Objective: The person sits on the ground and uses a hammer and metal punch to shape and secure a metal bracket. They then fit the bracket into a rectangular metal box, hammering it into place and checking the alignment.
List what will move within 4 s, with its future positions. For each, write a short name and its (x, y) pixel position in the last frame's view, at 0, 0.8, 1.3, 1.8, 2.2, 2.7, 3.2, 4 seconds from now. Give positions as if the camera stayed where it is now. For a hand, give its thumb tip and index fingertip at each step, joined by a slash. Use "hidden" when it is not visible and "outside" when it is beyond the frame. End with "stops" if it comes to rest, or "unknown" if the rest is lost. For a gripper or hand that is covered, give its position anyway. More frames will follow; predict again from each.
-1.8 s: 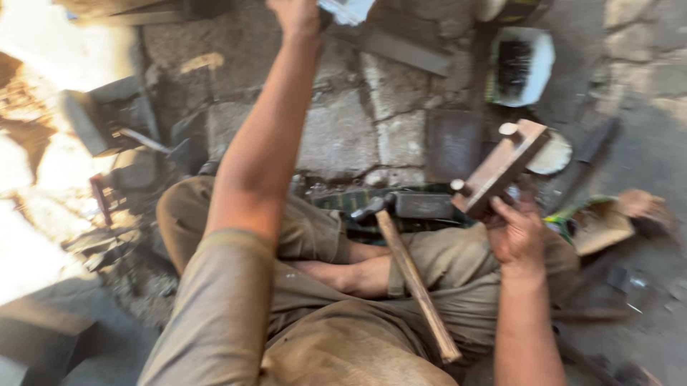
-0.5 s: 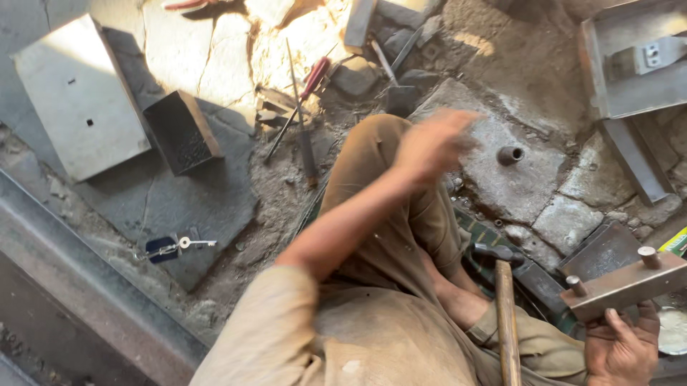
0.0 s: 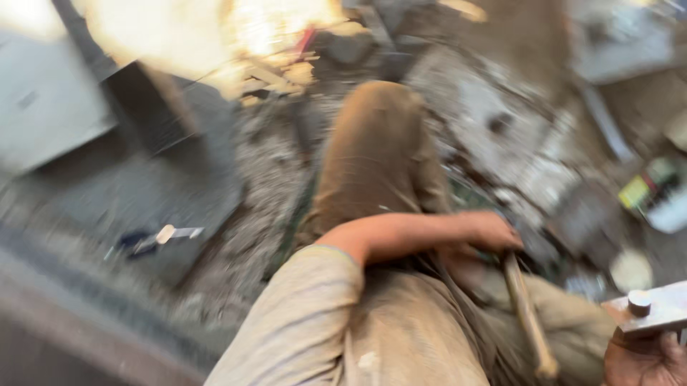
ball-peen hammer with wooden handle: (523, 303) (618, 287) (623, 288) (623, 288) (623, 288) (623, 288) (623, 288) (605, 272)
metal bracket with two pins: (655, 308) outside outside (634, 252) (536, 176) (540, 173) (541, 173) (550, 174)
thin pointed metal punch: hidden hidden hidden (503, 140) (508, 116) (544, 107) (545, 111) (578, 136)
left hand: (511, 248)/(529, 249) (578, 242)/(595, 240) (498, 259)/(495, 250) (535, 117)/(537, 112) (515, 112)/(519, 98) (550, 118)/(549, 108) (550, 128)/(546, 117) (568, 154)/(564, 142)
right hand: (665, 330)/(667, 303) outside outside (569, 267)/(588, 239) (502, 201)/(510, 178) (507, 195)/(514, 176) (510, 193)/(515, 176) (583, 296)/(610, 294)

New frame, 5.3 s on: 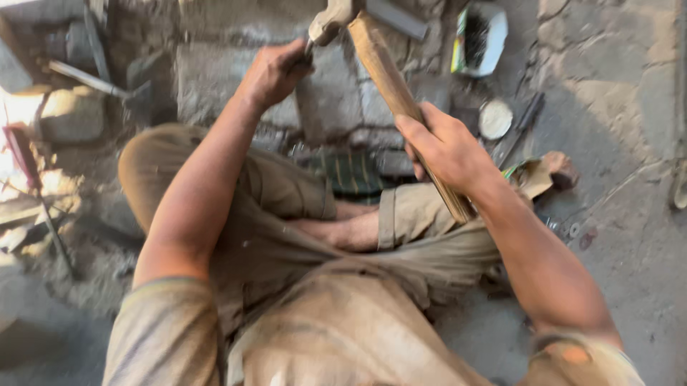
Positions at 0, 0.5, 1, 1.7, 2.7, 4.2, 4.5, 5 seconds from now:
ball-peen hammer with wooden handle: (397, 100) (397, 130) (398, 182) (398, 182) (398, 182) (521, 108) (399, 102) (413, 111)
metal bracket with two pins: (309, 107) (309, 107) (312, 156) (308, 129) (306, 136) (311, 123) stops
thin pointed metal punch: (307, 51) (305, 60) (314, 151) (275, 48) (307, 64) (317, 51) (318, 54) (313, 65)
left hand: (312, 68)/(304, 61) (310, 76)/(299, 69) (311, 146)/(317, 139) (295, 61)/(287, 55) (312, 77)/(303, 76) (317, 70)/(314, 64) stops
right hand: (396, 112)/(405, 115) (400, 151)/(401, 155) (311, 153)/(310, 154) (311, 120)/(312, 135) (306, 120)/(305, 134) (490, 125)/(471, 123) (410, 128)/(415, 130) (409, 115)/(408, 134)

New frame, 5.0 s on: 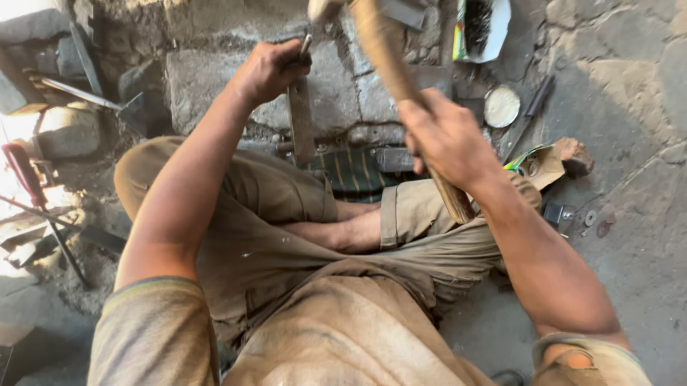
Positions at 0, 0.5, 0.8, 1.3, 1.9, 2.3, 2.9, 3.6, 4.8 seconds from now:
ball-peen hammer with wooden handle: (406, 96) (399, 146) (404, 165) stops
metal bracket with two pins: (301, 118) (301, 118) (335, 170) (404, 203) (506, 169) (485, 142) (400, 100) (264, 59) (272, 97)
thin pointed metal punch: (304, 50) (293, 48) (320, 111) (290, 55) (291, 129) (292, 162) stops
small rectangular steel block: (397, 160) (397, 160) (397, 160) (397, 160) (397, 160) (334, 114) (208, 23) (252, 47) (252, 47)
thick long steel punch: hidden hidden hidden hidden hidden hidden hidden outside (26, 103)
left hand: (309, 59)/(304, 52) (304, 62)/(301, 55) (330, 111)/(327, 101) (262, 65)/(256, 42) (373, 159)/(378, 133) (379, 170)/(380, 117) (238, 39)/(190, 10) outside (44, 117)/(31, 107)
right hand: (403, 101)/(403, 121) (395, 141)/(397, 146) (338, 161)/(330, 149) (392, 186)/(378, 171) (516, 151)/(483, 149) (499, 124)/(465, 129) (404, 94)/(401, 75) (283, 66)/(289, 43) (286, 97)/(292, 76)

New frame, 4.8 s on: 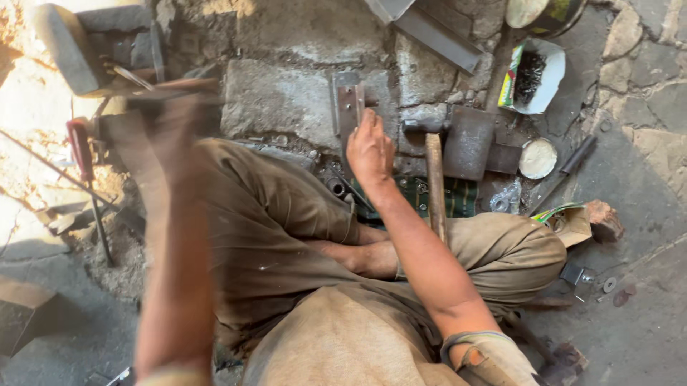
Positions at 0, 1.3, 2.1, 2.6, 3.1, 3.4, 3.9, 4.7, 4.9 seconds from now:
ball-peen hammer with wooden handle: (436, 184) (449, 108) (423, 203) (435, 178) (425, 132) (428, 201) (422, 190) stops
metal bracket with two pins: (351, 127) (351, 128) (351, 128) (351, 128) (351, 128) (351, 128) (370, 113) (347, 128) (342, 127)
thick long steel punch: (166, 99) (357, 63) (322, 67) (338, 73) (349, 87) (318, 60) (316, 69) (314, 169) (314, 169)
left hand: (177, 112)/(167, 102) (358, 80)/(355, 61) (332, 72)/(328, 64) (346, 92)/(337, 71) (349, 100)/(346, 84) (326, 64)/(324, 59) (326, 84)/(315, 71) (63, 238)/(52, 225) (68, 238)/(51, 233)
right hand: (357, 128)/(367, 111) (447, 138)/(457, 132) (407, 201)/(409, 204) (421, 194)/(422, 193) (418, 164)/(424, 161) (421, 185)/(416, 196) (365, 142)/(377, 123) (352, 153)/(363, 132) (350, 154)/(360, 132)

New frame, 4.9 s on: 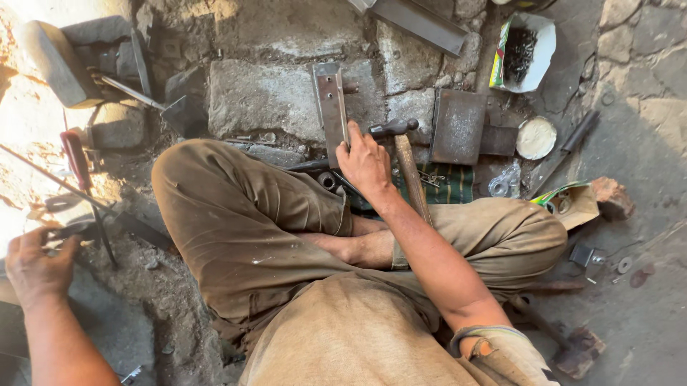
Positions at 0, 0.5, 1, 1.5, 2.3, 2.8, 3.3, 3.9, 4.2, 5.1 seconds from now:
ball-peen hammer with wooden handle: (412, 180) (412, 180) (412, 180) (416, 189) (388, 111) (421, 167) (414, 160) (458, 136) (415, 169) (422, 189)
metal bracket with two pins: (334, 118) (338, 118) (338, 115) (337, 117) (337, 117) (337, 117) (337, 117) (337, 117) (337, 117) (301, 95)
short stubby steel punch: (67, 231) (59, 198) (318, 56) (332, 72) (321, 70) (322, 72) (322, 73) (327, 85) (305, 66) hidden
left hand: (70, 244)/(53, 240) (67, 198)/(41, 195) (331, 63)/(325, 44) (335, 79)/(338, 54) (330, 77)/(315, 31) (330, 83)/(320, 46) (331, 82)/(318, 49) (334, 92)/(328, 49) (317, 72)/(291, 36) (292, 53)/(307, 54)
right hand: (344, 145)/(354, 121) (346, 145)/(354, 122) (343, 150)/(353, 123) (388, 162)/(416, 136) (382, 136)/(399, 125) (407, 188)/(413, 181) (399, 181)/(405, 171) (407, 154)/(414, 149) (403, 170)/(409, 165) (383, 99)/(388, 87)

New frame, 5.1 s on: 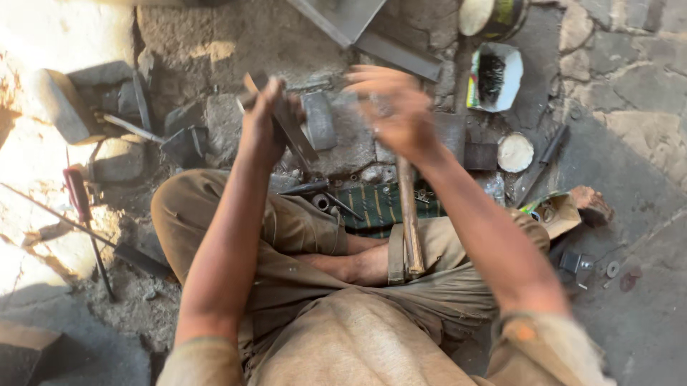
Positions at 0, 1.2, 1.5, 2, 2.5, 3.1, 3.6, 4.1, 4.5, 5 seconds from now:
ball-peen hammer with wooden handle: (407, 198) (499, 189) (410, 114) (390, 112) (393, 111) (407, 190) (406, 212) (400, 214) (395, 177) (407, 199)
metal bracket with two pins: (286, 123) (299, 98) (301, 93) (300, 93) (302, 96) (311, 108) (316, 146) (314, 133) (310, 140) (312, 120)
left hand: (272, 87)/(287, 86) (290, 60)/(296, 65) (294, 57)/(298, 60) (286, 54)/(296, 60) (288, 59)/(295, 62) (331, 119)/(315, 81) (338, 164)/(314, 141) (342, 142)/(293, 125) (340, 144)/(293, 135) (329, 139)/(294, 117)
right hand: (359, 119)/(362, 108) (413, 188)/(406, 174) (409, 178)/(403, 174) (402, 160)/(399, 165) (396, 162)/(393, 163) (410, 185)/(400, 202) (407, 197)/(395, 214) (399, 201)/(391, 216) (395, 186)/(394, 194) (401, 198)/(399, 208)

